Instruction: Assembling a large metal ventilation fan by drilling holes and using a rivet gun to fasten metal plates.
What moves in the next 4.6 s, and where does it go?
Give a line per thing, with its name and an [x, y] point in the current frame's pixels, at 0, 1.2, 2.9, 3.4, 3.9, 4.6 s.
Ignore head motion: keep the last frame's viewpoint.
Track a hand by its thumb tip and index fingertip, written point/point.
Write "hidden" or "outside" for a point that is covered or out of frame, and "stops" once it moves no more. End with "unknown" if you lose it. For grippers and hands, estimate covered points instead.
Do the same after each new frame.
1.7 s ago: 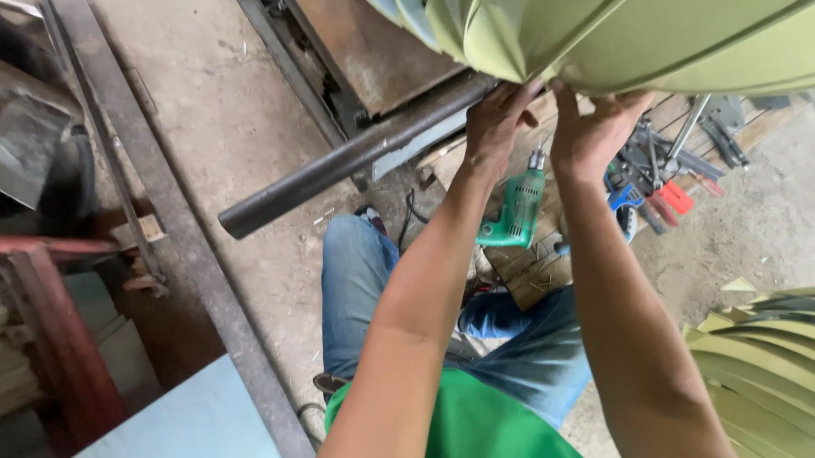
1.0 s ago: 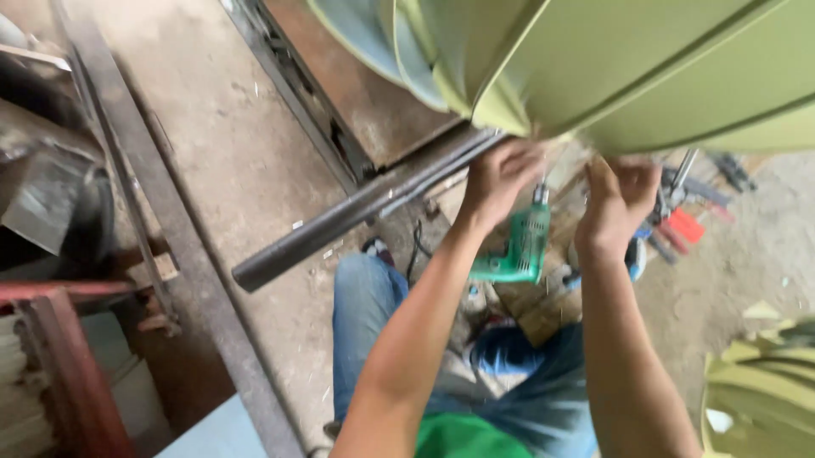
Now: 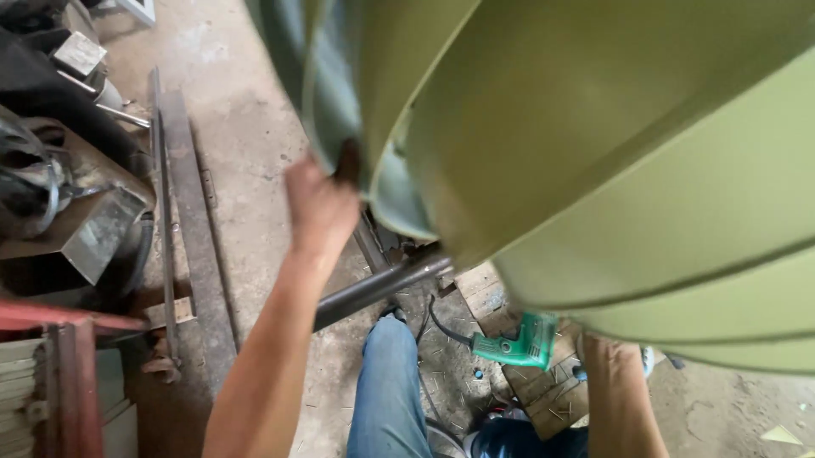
large olive-green turbine ventilator fan: [548, 153] [560, 221] hidden [538, 198] [550, 180] [540, 160]
green electric drill: [531, 340] [531, 340] [531, 340] [531, 340] [579, 326] [595, 346]
left hand: [356, 147]/[361, 145] [553, 306]/[550, 293] unknown
right hand: [629, 243]/[609, 220] [656, 339]/[644, 336] unknown

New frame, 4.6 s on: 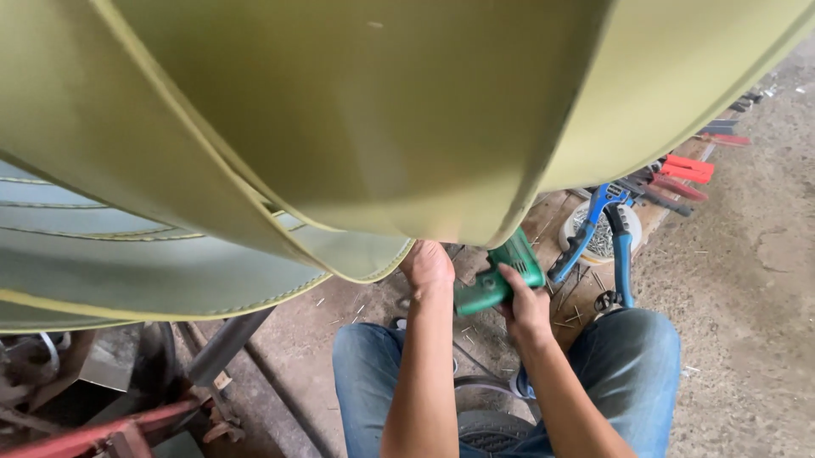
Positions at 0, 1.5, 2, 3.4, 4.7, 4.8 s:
large olive-green turbine ventilator fan: [344, 127] [377, 136] [369, 133] [376, 117] [359, 109] [359, 109]
green electric drill: [511, 267] [575, 350] [591, 336] [592, 341] [560, 268] [560, 268]
blue hand rivet gun: [604, 229] [604, 229] [604, 229] [604, 229] [575, 267] [546, 277]
left hand: [417, 214]/[402, 200] [433, 226]/[427, 200] [427, 232]/[422, 207] [466, 216]/[450, 204] [581, 270]/[543, 228] [589, 286]/[537, 235]
right hand: [505, 271]/[507, 266] [530, 386]/[577, 340] [539, 379]/[587, 328] [560, 375]/[585, 336] [563, 301]/[589, 285] [528, 309]/[558, 293]

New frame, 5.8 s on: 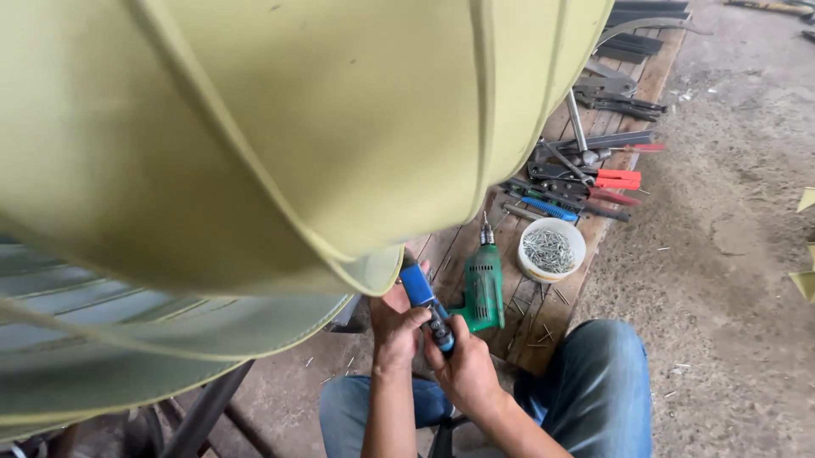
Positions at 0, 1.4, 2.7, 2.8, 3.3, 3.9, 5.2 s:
blue hand rivet gun: [427, 303] [426, 276] [407, 268] [403, 263] [410, 288] [454, 339] [473, 350]
left hand: [427, 306]/[395, 245] [435, 257]/[376, 219] [423, 252]/[370, 219] [416, 251]/[359, 215] [432, 270]/[375, 228] [440, 372]/[429, 313] [464, 386]/[435, 392]
right hand: [427, 339]/[443, 328] [422, 298]/[429, 267] [408, 299]/[414, 268] [413, 300]/[419, 267] [407, 318]/[408, 284] [416, 359]/[416, 334] [541, 252]/[543, 248]

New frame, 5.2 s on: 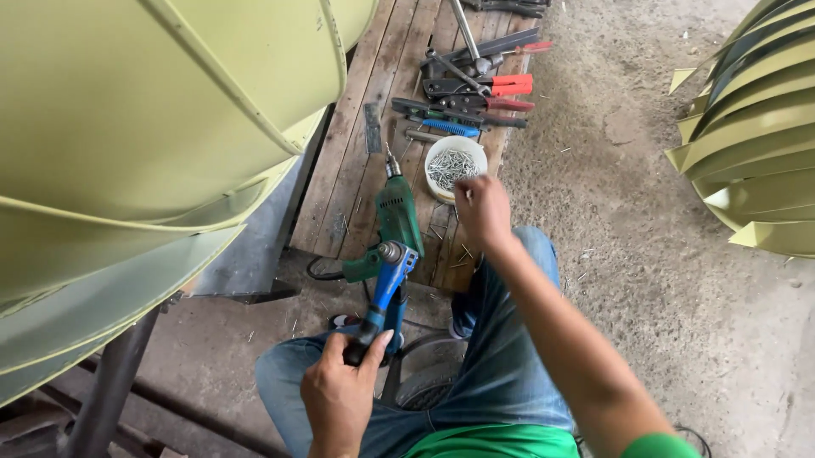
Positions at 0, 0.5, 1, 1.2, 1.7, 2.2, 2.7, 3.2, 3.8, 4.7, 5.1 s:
large olive-green turbine ventilator fan: [146, 140] [146, 140] [146, 140] [146, 140] [146, 140] [146, 140] [146, 140] [146, 140] [128, 198] [125, 208] [173, 237]
blue hand rivet gun: [382, 299] [377, 307] [375, 304] [374, 304] [364, 311] [362, 312] [402, 279] [447, 177] [427, 176] stops
small silver rivet: hidden hidden [425, 223] [399, 244] [387, 265] [391, 236] [395, 214] hidden hidden hidden hidden
left hand: [387, 336]/[362, 348] [380, 345]/[353, 360] [378, 334]/[347, 352] [378, 334]/[345, 353] [373, 339]/[340, 359] [371, 339]/[340, 357] [399, 322]/[375, 336] [363, 252]/[372, 252] [205, 265]/[211, 231] [207, 251]/[211, 225] [200, 269]/[212, 226]
right hand: [453, 193]/[455, 189] [436, 181]/[434, 169] [436, 215]/[437, 211] [414, 250]/[411, 243] [405, 253]/[405, 250] [388, 273]/[389, 263] [412, 299]/[412, 273] [465, 192]/[475, 190] [273, 246]/[274, 217] [227, 234]/[215, 208] [215, 236]/[219, 210]

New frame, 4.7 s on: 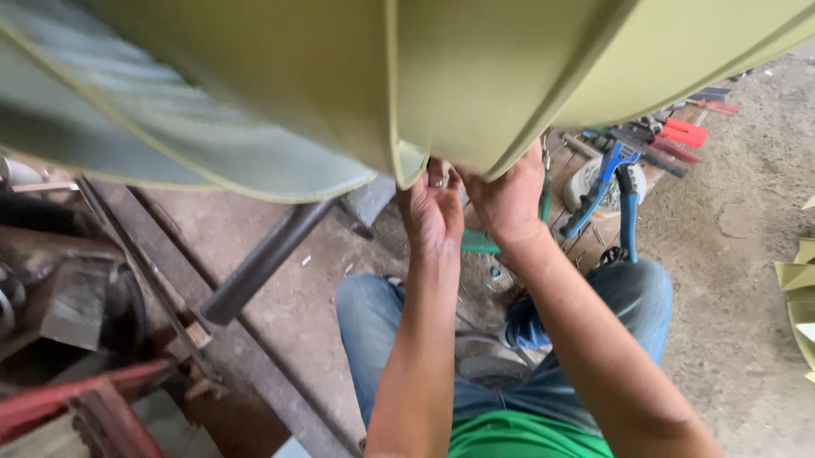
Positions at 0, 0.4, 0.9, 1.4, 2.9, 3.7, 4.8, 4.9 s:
large olive-green turbine ventilator fan: [382, 83] [383, 134] [407, 127] [368, 97] [369, 75] [354, 65] [383, 78] [378, 74]
green electric drill: [490, 239] [490, 239] [490, 239] [490, 239] [510, 226] [546, 274] [532, 250] [531, 249]
left hand: [412, 156]/[416, 135] [400, 168]/[411, 137] [433, 156]/[430, 137] [430, 148]/[412, 121] [400, 171]/[391, 153] [446, 137]/[430, 125] [417, 158]/[406, 143] [413, 161]/[408, 145]
right hand: [462, 148]/[474, 119] [439, 145]/[463, 124] [444, 135]/[458, 127] [457, 143]/[463, 130] [513, 227]/[516, 231] [529, 315]/[569, 266] [501, 291]/[556, 254] [501, 291]/[551, 248]

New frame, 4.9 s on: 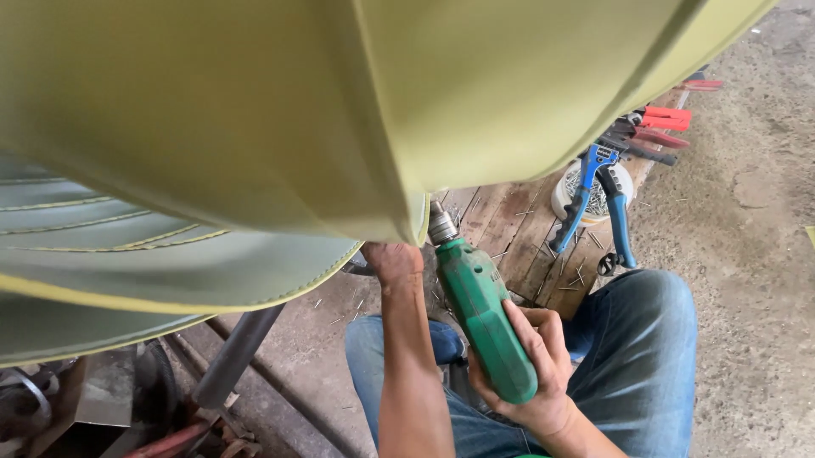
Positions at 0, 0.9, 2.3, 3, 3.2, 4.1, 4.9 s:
large olive-green turbine ventilator fan: [325, 127] [273, 104] [305, 113] stops
green electric drill: [484, 316] [484, 306] [498, 270] [478, 242] stops
blue hand rivet gun: [595, 191] [595, 191] [581, 218] [556, 256] [491, 280] [432, 256] [435, 256]
left hand: [374, 210]/[367, 192] [386, 206]/[374, 195] [511, 234]/[471, 239] [586, 241]/[522, 227] [524, 280]/[457, 227] [447, 240]/[416, 209] [430, 248]/[410, 215]
right hand: [475, 348]/[513, 301] [472, 344]/[501, 301] [586, 258]/[623, 237] [552, 312]/[575, 281] [486, 331]/[486, 323] [447, 290]/[460, 275] [446, 291]/[455, 280]

